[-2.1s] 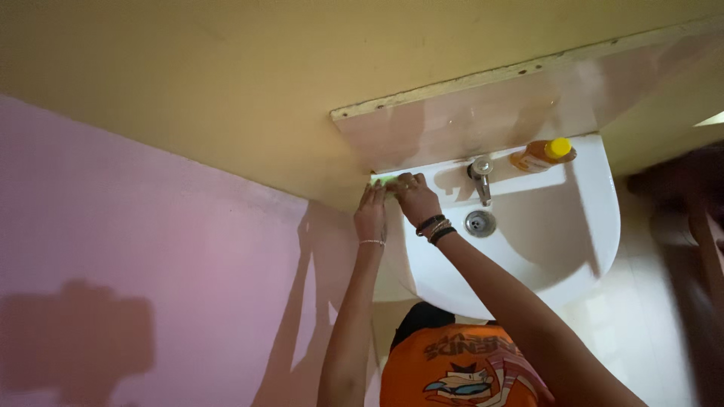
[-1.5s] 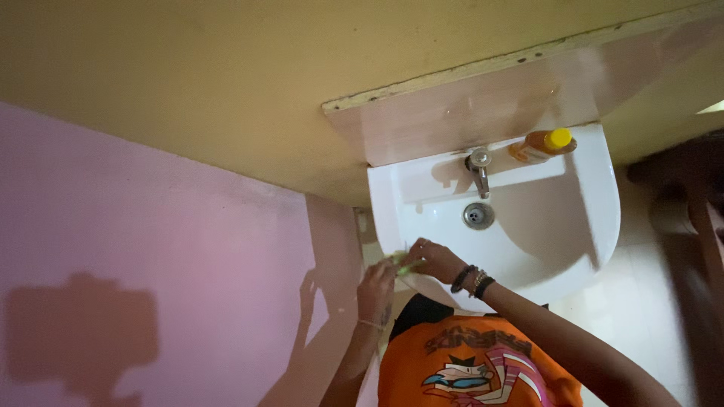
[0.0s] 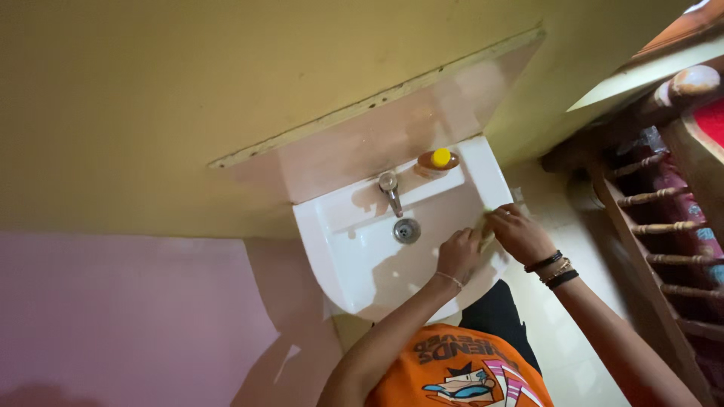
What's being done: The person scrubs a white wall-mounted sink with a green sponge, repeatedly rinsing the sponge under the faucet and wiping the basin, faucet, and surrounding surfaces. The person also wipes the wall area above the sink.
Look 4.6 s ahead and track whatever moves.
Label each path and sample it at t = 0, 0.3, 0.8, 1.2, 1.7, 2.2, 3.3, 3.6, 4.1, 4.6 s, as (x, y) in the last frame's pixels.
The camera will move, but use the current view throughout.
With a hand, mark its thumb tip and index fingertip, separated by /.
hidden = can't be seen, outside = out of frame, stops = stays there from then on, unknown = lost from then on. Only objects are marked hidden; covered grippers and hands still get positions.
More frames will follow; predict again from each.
green sponge: (484, 227) (480, 174) (463, 153) (509, 207) (502, 262) (452, 310) (354, 254) (333, 232) (364, 264) (411, 237)
left hand: (481, 245)/(476, 239) (478, 201)/(474, 188) (461, 181)/(463, 162) (494, 225)/(501, 211) (480, 270)/(497, 262) (438, 320)/(455, 309) (338, 258)/(346, 247) (315, 248)/(318, 239) (324, 248)/(329, 239) (391, 210)/(397, 202)
right hand: (497, 230)/(487, 223) (493, 184)/(490, 175) (480, 166)/(468, 153) (515, 219)/(510, 206) (503, 273)/(505, 263) (460, 323)/(459, 311) (365, 258)/(368, 251) (347, 251)/(333, 235) (378, 271)/(368, 263) (416, 238)/(410, 233)

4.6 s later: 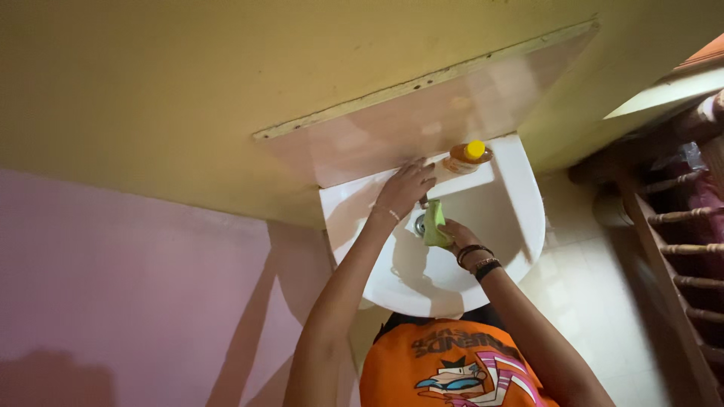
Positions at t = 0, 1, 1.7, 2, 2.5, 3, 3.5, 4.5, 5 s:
green sponge: (434, 224) (391, 244) (378, 259) hidden hidden hidden hidden (423, 214) (417, 211)
left hand: (422, 188)/(429, 181) (405, 198)/(412, 189) (377, 263)/(374, 236) (350, 232)/(360, 232) (380, 190)/(380, 177) (468, 200)/(469, 183) (444, 256)/(450, 244) (422, 191)/(421, 188) (420, 178)/(420, 177)
right hand: (440, 225)/(433, 220) (398, 240)/(391, 236) (375, 262)/(369, 257) (362, 248)/(352, 240) (388, 190)/(383, 192) (470, 205)/(465, 205) (445, 259)/(441, 256) (431, 220)/(425, 206) (425, 208)/(416, 200)

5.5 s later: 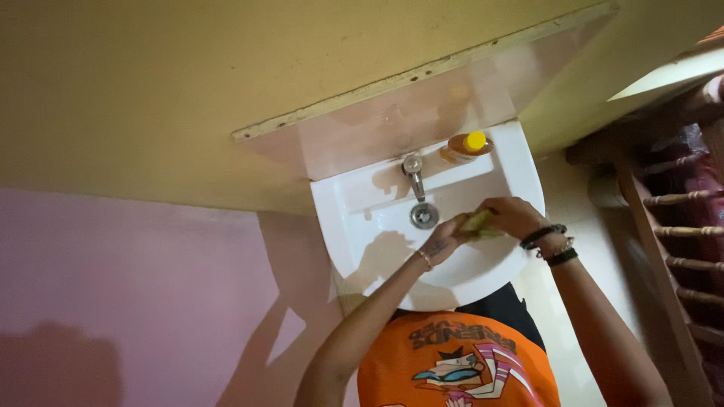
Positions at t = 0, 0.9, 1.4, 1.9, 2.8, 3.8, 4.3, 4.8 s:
green sponge: (481, 224) hidden hidden hidden hidden (437, 235) (388, 195) (353, 180)
left hand: (478, 239)/(479, 224) (459, 216)/(454, 200) (475, 250)/(477, 232) (393, 220)/(391, 212) (465, 239)/(468, 213) (427, 247)/(424, 225) (382, 212)/(381, 200) (343, 204)/(344, 190)
right hand: (485, 221)/(481, 216) (461, 210)/(450, 210) (465, 250)/(465, 253) (398, 227)/(393, 227) (474, 245)/(464, 236) (446, 246)/(443, 227) (403, 213)/(394, 199) (361, 200)/(351, 188)

